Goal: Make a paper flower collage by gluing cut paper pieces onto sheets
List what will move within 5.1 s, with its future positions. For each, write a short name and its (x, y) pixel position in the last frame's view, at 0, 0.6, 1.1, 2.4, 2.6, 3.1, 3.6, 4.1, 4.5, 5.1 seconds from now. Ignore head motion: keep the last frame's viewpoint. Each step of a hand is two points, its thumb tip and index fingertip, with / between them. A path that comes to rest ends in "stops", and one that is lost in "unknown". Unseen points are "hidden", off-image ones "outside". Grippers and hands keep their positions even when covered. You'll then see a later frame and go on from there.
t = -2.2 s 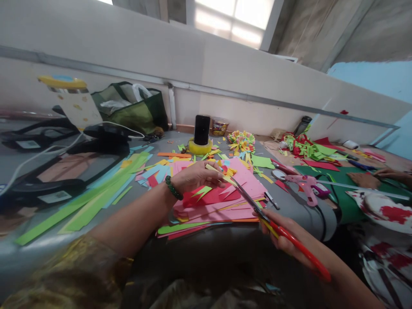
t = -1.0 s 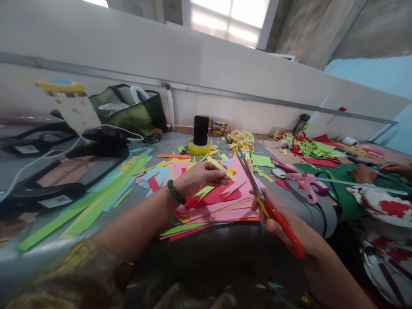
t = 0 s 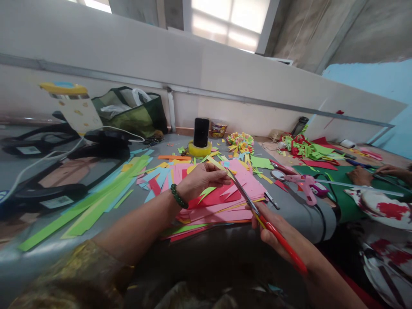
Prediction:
scissors with red and yellow handles: (261, 218) (260, 217) (261, 218) (281, 196) (276, 193) (281, 190) stops
pale yellow notched paper strip: (218, 165) (218, 167) (218, 167) (212, 166) (211, 166) (216, 170) (216, 178) (223, 173) stops
left hand: (233, 172)/(225, 175) (234, 176)/(227, 178) (235, 176)/(228, 181) (229, 175)/(223, 172) (226, 170)/(224, 171) (220, 176)/(218, 188) (229, 171)/(224, 184) (228, 181)/(225, 184) (226, 166)/(221, 177) (231, 179)/(219, 185)
right hand: (263, 233)/(247, 220) (264, 230)/(245, 218) (259, 227)/(242, 212) (280, 194)/(279, 192) (276, 190)/(274, 187) (218, 164)/(215, 166) (221, 170)/(219, 164) (228, 166)/(228, 158) (230, 163)/(230, 157) (228, 168)/(225, 162)

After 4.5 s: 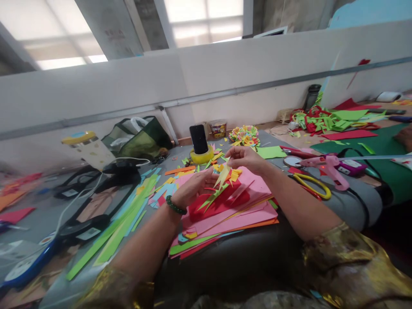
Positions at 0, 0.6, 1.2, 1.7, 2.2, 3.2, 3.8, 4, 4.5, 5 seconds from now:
pink hot glue gun: (328, 166) (328, 166) (328, 166) (298, 172) (266, 178) (266, 174) (262, 178) (257, 182) (267, 170) (268, 170)
pink notched paper strip: (239, 191) (239, 191) (245, 184) (243, 185) stops
left hand: (220, 171)/(221, 182) (229, 184)/(220, 191) (237, 204)/(242, 207) (239, 206)/(240, 213) (234, 209)/(241, 212) (233, 210)/(239, 213) (233, 210)/(239, 214) (234, 210)/(241, 213) (233, 210)/(238, 215) (234, 210)/(237, 216)
right hand: (227, 166)/(226, 159) (225, 171)/(222, 164) (329, 165)/(328, 175) unknown

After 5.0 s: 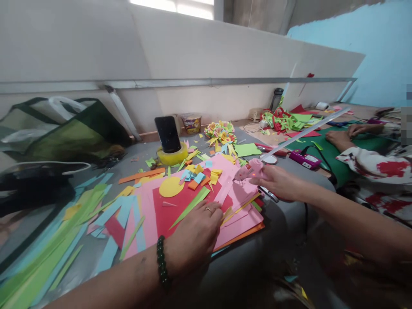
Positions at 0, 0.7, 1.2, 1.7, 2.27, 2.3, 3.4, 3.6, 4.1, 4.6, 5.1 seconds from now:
pink hot glue gun: (251, 171) (250, 171) (289, 150) (293, 155) (295, 159) stops
pale yellow notched paper strip: hidden hidden hidden (224, 211) (217, 195) (218, 194) (222, 193) (223, 189) (224, 190) (223, 193) (224, 193)
left hand: (217, 221)/(221, 228) (217, 222)/(219, 230) (217, 221)/(221, 227) (218, 216)/(221, 223) (216, 201)/(211, 212) (216, 201)/(211, 212) (202, 206)/(212, 201) (205, 206)/(213, 200) (209, 206)/(215, 201) (210, 207)/(219, 201) (208, 208)/(220, 203)
right hand: (247, 179)/(260, 184) (245, 181)/(262, 186) (278, 160)/(299, 167) unknown

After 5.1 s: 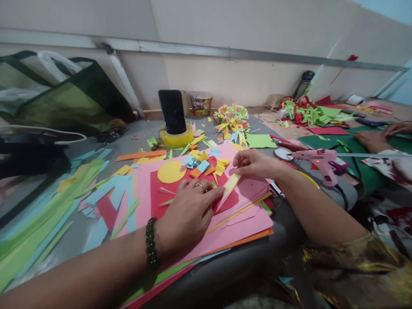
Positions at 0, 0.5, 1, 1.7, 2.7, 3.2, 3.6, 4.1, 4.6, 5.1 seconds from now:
pale yellow notched paper strip: (229, 187) (229, 187) (230, 186) (226, 185) (225, 182) (217, 179) (209, 190) (209, 187) (232, 166) (222, 174)
pink notched paper strip: (230, 190) (231, 189) (231, 188) (227, 187) (225, 183) (217, 181) (210, 190) (210, 188) (231, 162) (220, 175)
green notched paper strip: hidden hidden hidden hidden hidden hidden hidden hidden (182, 180) (170, 163)
left hand: (209, 202)/(223, 197) (209, 202)/(222, 198) (211, 201)/(221, 198) (210, 196)/(218, 194) (204, 188)/(215, 179) (218, 183)/(208, 197) (217, 182)/(208, 199) (211, 183)/(201, 201) (188, 156)/(190, 164) (178, 157)/(173, 163)
right hand: (232, 174)/(234, 168) (230, 175)/(234, 169) (241, 163)/(240, 166) (232, 160)/(237, 167) (237, 171)/(239, 172) (221, 163)/(221, 161) (211, 178)/(206, 157) (215, 174)/(209, 155) (236, 154)/(227, 136) (227, 165)/(217, 148)

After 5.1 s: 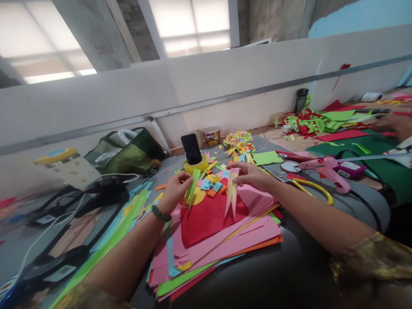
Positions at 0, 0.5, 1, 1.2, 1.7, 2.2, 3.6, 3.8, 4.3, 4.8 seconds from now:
pale yellow notched paper strip: (232, 191) (234, 205) (225, 210) (226, 209) (254, 188) (253, 180) (282, 221) (279, 223) (249, 163) (178, 137)
pink notched paper strip: (230, 191) (232, 209) (225, 214) (226, 213) (254, 192) (253, 184) (285, 225) (284, 226) (251, 160) (179, 137)
green notched paper strip: (192, 186) (222, 209) (221, 206) (222, 209) (250, 181) stops
left hand: (198, 181)/(195, 186) (228, 195)/(220, 200) (229, 196)/(220, 201) (232, 197)/(224, 202) (228, 194)/(221, 195) (218, 192)/(217, 192) (265, 185)/(260, 183) (272, 227)/(268, 209) (260, 167)/(251, 172) (186, 136)/(178, 139)
right hand: (233, 183)/(226, 170) (226, 195)/(225, 189) (223, 200)/(223, 193) (222, 201)/(225, 198) (247, 184)/(249, 178) (238, 166)/(237, 168) (337, 237)/(316, 243) (310, 217)/(293, 224) (337, 191)/(322, 194) (406, 285)/outside

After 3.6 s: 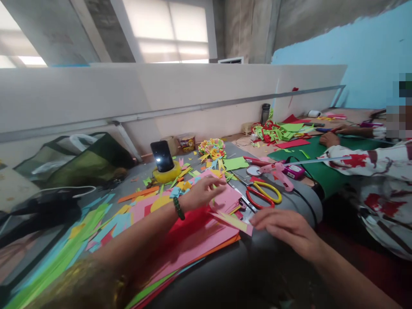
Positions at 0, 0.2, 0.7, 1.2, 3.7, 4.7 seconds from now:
pale yellow notched paper strip: (234, 222) (237, 224) (210, 171) (140, 146) (211, 186) (211, 186)
pink notched paper strip: (236, 225) (240, 226) (211, 168) (142, 146) (212, 185) (212, 185)
left hand: (227, 190)/(224, 188) (233, 229)/(232, 212) (219, 175)/(212, 180) (152, 144)/(141, 148) (166, 289)/(187, 274) (186, 221)/(192, 228)
right hand: (269, 230)/(257, 237) (254, 216)/(244, 223) (272, 192)/(265, 195) (308, 259)/(321, 284) (236, 208)/(234, 210) (232, 169)/(228, 179)

